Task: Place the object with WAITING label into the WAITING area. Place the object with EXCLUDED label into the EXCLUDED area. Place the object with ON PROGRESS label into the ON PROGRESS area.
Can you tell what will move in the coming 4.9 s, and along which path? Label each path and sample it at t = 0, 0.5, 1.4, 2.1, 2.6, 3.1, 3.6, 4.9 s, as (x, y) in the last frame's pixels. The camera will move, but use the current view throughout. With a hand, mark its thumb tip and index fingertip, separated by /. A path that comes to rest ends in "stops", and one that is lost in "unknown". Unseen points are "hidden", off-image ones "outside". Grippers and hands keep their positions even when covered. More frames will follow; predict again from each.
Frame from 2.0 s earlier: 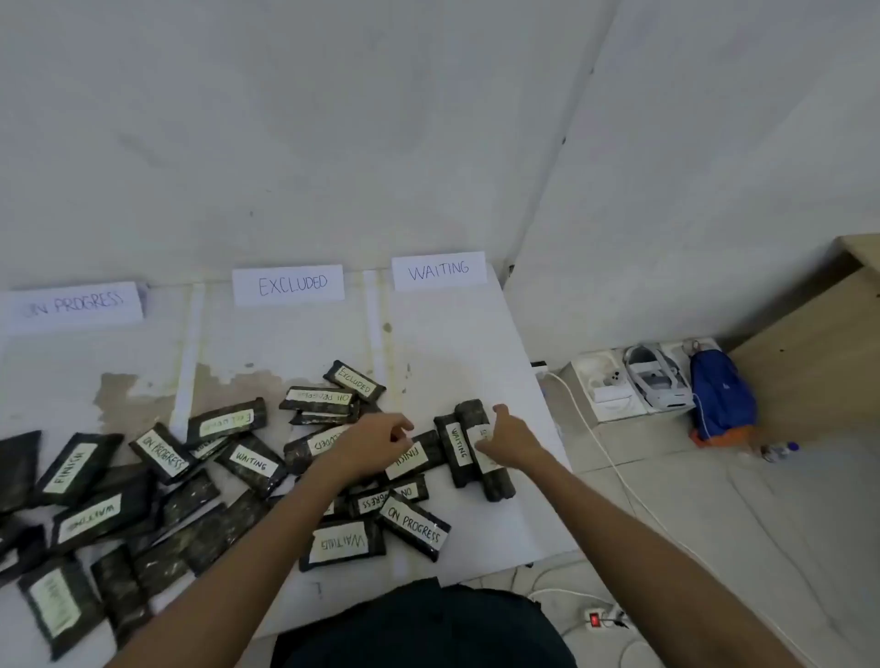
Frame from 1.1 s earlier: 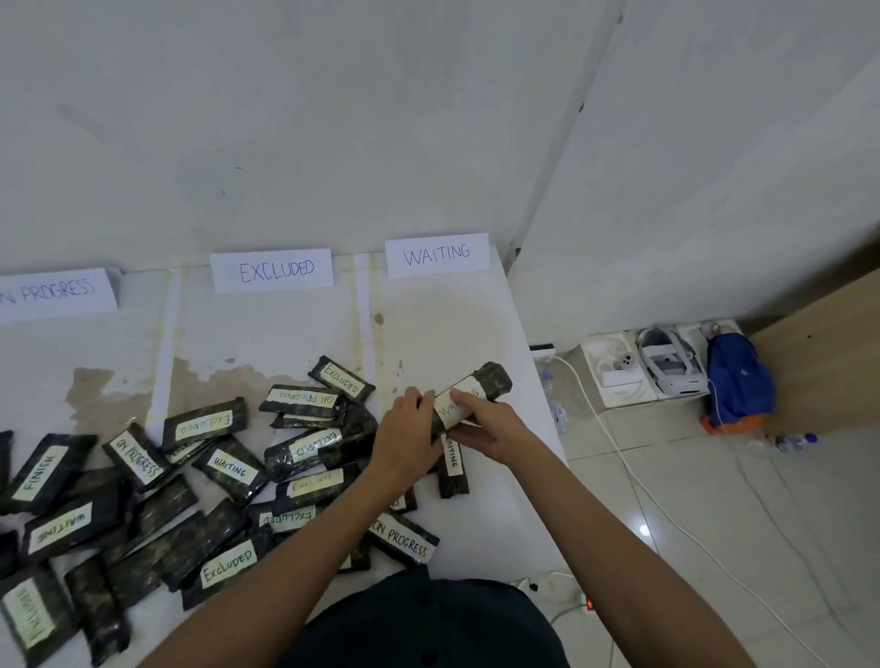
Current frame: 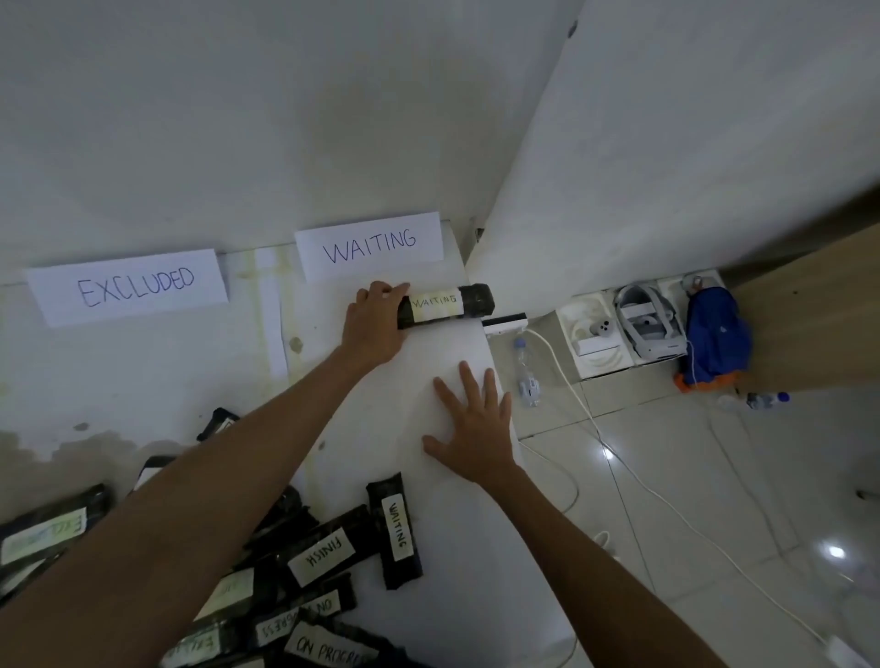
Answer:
small black packet labeled WAITING: (395, 530) (395, 530) (372, 417) (338, 335) stops
small black packet labeled EXCLUDED: (227, 427) (227, 427) (227, 427) (250, 441) (240, 445) (214, 352) stops
slim black packet labeled ON PROGRESS: (162, 471) (162, 471) (162, 471) (162, 471) (162, 471) (162, 471) (158, 521) outside
left hand: (402, 330)/(403, 282) (366, 459)/(373, 428) (287, 456)/(296, 420) (192, 442)/(221, 399) (174, 507)/(188, 458) (154, 497)/(162, 465) (176, 561)/(162, 516) outside
right hand: (422, 438)/(439, 379) (403, 493)/(403, 446) (377, 451)/(373, 405) (318, 375)/(299, 339) (254, 465)/(244, 423) (246, 359)/(218, 344) (194, 511)/(205, 489) outside

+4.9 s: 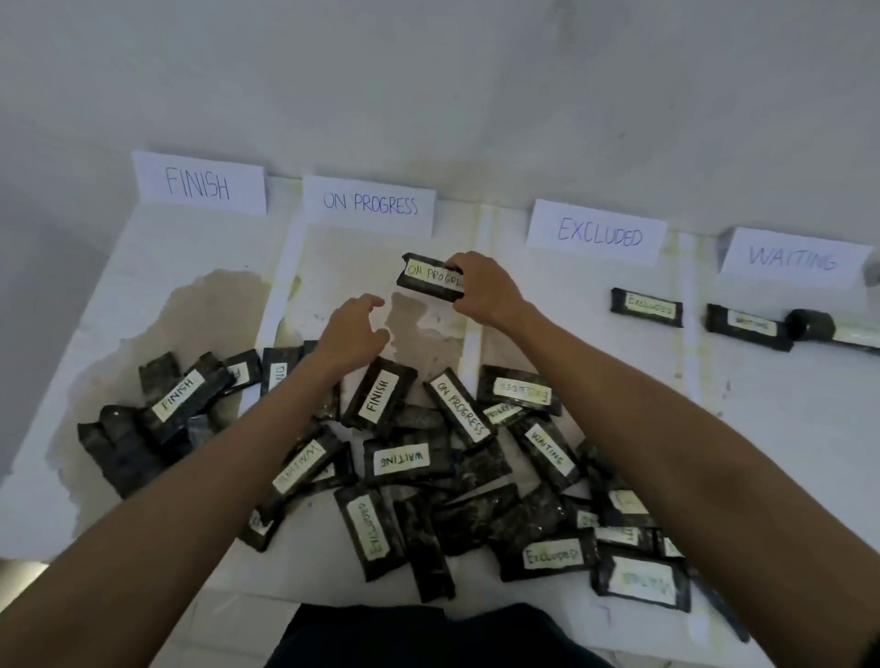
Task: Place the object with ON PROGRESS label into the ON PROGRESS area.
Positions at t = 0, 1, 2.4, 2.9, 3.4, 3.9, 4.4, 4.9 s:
wide black packet labeled FINISH: (380, 394) (376, 397) (247, 247) stops
black packet labeled ON PROGRESS: (321, 376) (321, 376) (321, 376) (312, 365) (246, 371) (283, 366) (336, 267) (353, 253)
left hand: (384, 329)/(379, 298) (389, 431)/(359, 382) (229, 275)/(237, 228) (253, 392)/(260, 361) (242, 371)/(253, 365) (278, 362)/(295, 324) (319, 283)/(336, 241) (336, 262)/(356, 228)
right hand: (456, 299)/(449, 267) (430, 398)/(434, 368) (303, 334)/(304, 308) (293, 391)/(321, 373) (246, 413)/(271, 354) (287, 351)/(295, 337) (381, 275)/(392, 264) (413, 264)/(415, 251)

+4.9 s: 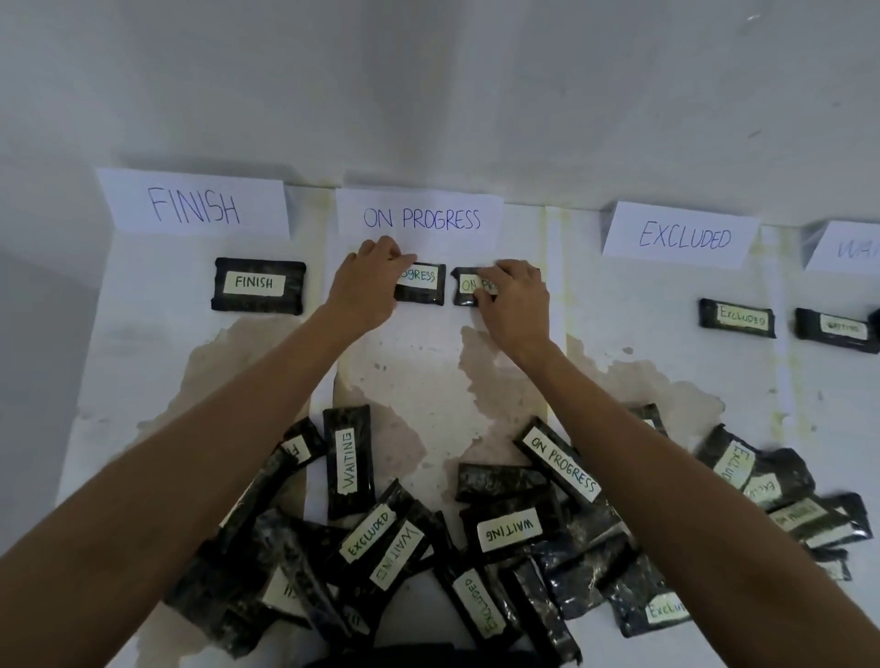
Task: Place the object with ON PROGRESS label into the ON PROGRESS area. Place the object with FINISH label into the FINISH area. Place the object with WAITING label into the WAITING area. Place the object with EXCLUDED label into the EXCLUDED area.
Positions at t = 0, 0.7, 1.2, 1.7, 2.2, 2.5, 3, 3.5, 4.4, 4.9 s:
black packet labeled WAITING: (349, 460) (349, 464) (368, 461) (547, 431) (802, 425) (842, 398) (833, 377) stops
black roll labeled EXCLUDED: (763, 486) (763, 486) (763, 486) (763, 486) (763, 486) (763, 486) (763, 486) (759, 499) (743, 393) (671, 304)
black packet labeled EXCLUDED: (727, 464) (727, 464) (727, 464) (727, 464) (727, 464) (727, 464) (727, 464) (717, 476) (726, 482) (726, 482)
left hand: (390, 295)/(407, 250) (305, 442)/(315, 397) (317, 464)/(322, 420) (487, 447)/(494, 398) (755, 433)/(765, 392) (794, 410)/(796, 376) (774, 414)/(770, 387) (746, 480)/(740, 446) (773, 399)/(730, 377) (686, 326)/(672, 281)
right hand: (484, 292)/(481, 273) (372, 443)/(326, 434) (412, 468)/(383, 437) (581, 463)/(565, 402) (842, 463)/(838, 402) (877, 428)/(879, 384) (854, 405)/(852, 357) (790, 496)/(767, 469) (756, 434)/(756, 411) (745, 439)/(725, 410)

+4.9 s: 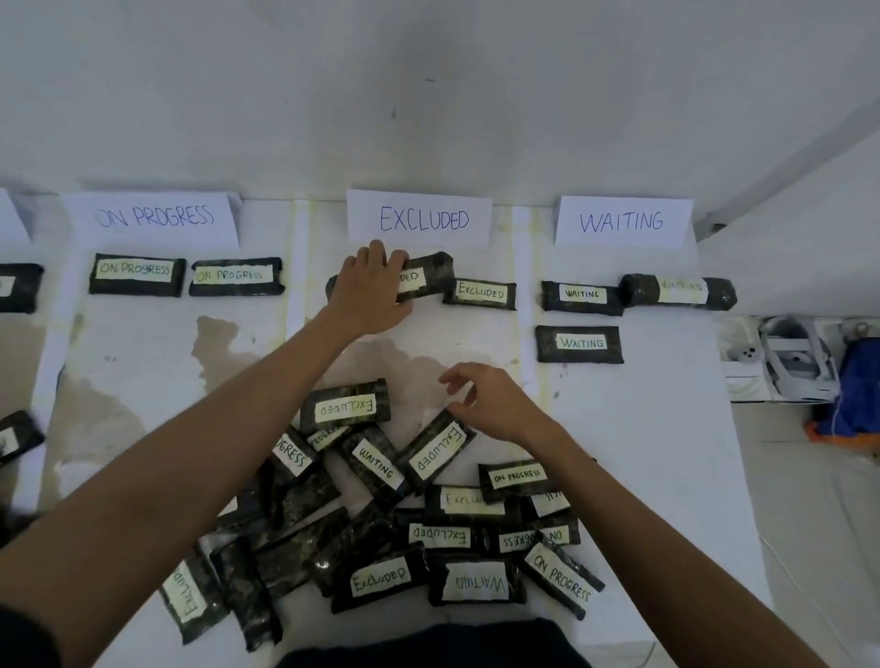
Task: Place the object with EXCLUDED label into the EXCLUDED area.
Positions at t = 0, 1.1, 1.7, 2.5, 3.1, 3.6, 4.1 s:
black packet labeled EXCLUDED: (436, 449) (467, 374) (472, 342) (468, 328) stops
black packet labeled EXCLUDED: (345, 406) (345, 406) (345, 406) (345, 406) (356, 385) (379, 324) (371, 318)
left hand: (409, 301)/(396, 260) (448, 365)/(440, 343) (476, 357)/(465, 319) (420, 359)/(441, 325) (345, 413)/(360, 357) (366, 343)/(375, 294) (352, 341)/(326, 289)
right hand: (450, 405)/(440, 379) (483, 398)/(482, 347) (473, 365)/(475, 364) (472, 360)/(472, 357) (423, 412)/(420, 394) (406, 363)/(414, 344) (376, 311)/(375, 286)

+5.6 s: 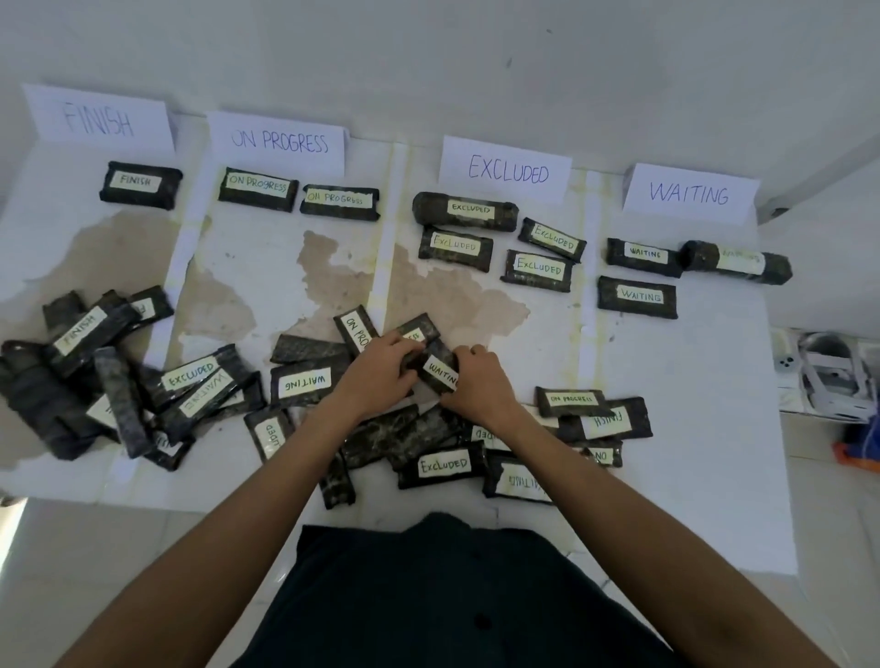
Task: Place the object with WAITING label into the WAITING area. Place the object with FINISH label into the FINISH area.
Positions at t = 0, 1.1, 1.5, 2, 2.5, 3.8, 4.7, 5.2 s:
black packet labeled WAITING: (440, 372) (559, 339) (698, 341) (712, 309) (730, 310) (728, 311) (728, 311) hidden
black packet labeled FINISH: (608, 420) (608, 420) (608, 420) (608, 420) (608, 420) (573, 384) (236, 299) (112, 276)
left hand: (413, 368)/(421, 344) (519, 339)/(516, 308) (640, 339)/(643, 307) (679, 325)/(683, 297) (668, 347)/(674, 323) (579, 404)/(566, 368) (220, 330)/(231, 272) (100, 301)/(108, 247)
right hand: (441, 396)/(457, 363) (573, 372)/(580, 316) (724, 366)/(721, 323) (741, 327)/(736, 293) (719, 346)/(714, 308) (575, 432)/(561, 403) (306, 329)/(309, 302) (176, 297)/(177, 271)

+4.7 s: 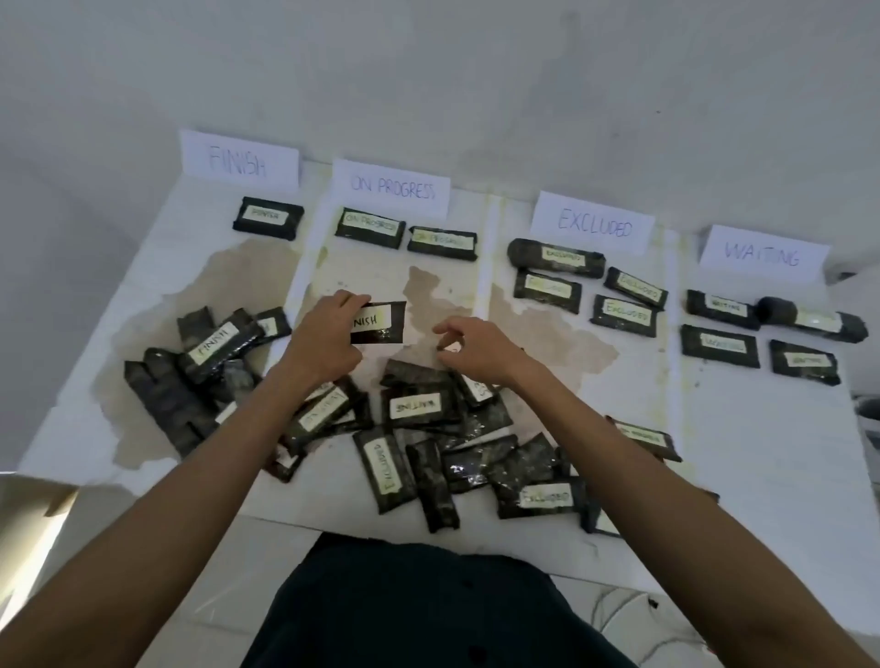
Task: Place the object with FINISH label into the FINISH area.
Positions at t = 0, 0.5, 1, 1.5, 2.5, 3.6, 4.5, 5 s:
black packet labeled FINISH: (369, 322) (258, 296) (207, 261) (207, 225) (197, 218) stops
black packet labeled FINISH: (219, 344) (219, 344) (219, 344) (219, 344) (245, 260) (233, 249) (237, 243) (231, 239)
black packet labeled FINISH: (265, 325) (265, 325) (265, 325) (265, 325) (265, 325) (163, 255) (171, 237) (162, 236)
left hand: (351, 349)/(364, 298) (240, 317)/(252, 270) (182, 274)/(199, 237) (178, 238)/(195, 210) (222, 314)/(218, 283) (181, 255)/(156, 245) (197, 254)/(170, 229) (226, 327)/(203, 305)
right hand: (436, 353)/(434, 329) (314, 317)/(312, 294) (274, 304)/(272, 288) (260, 310)/(260, 289) (264, 281)/(271, 251) (249, 266)/(245, 241) (251, 260)/(253, 220) (242, 308)/(239, 273)

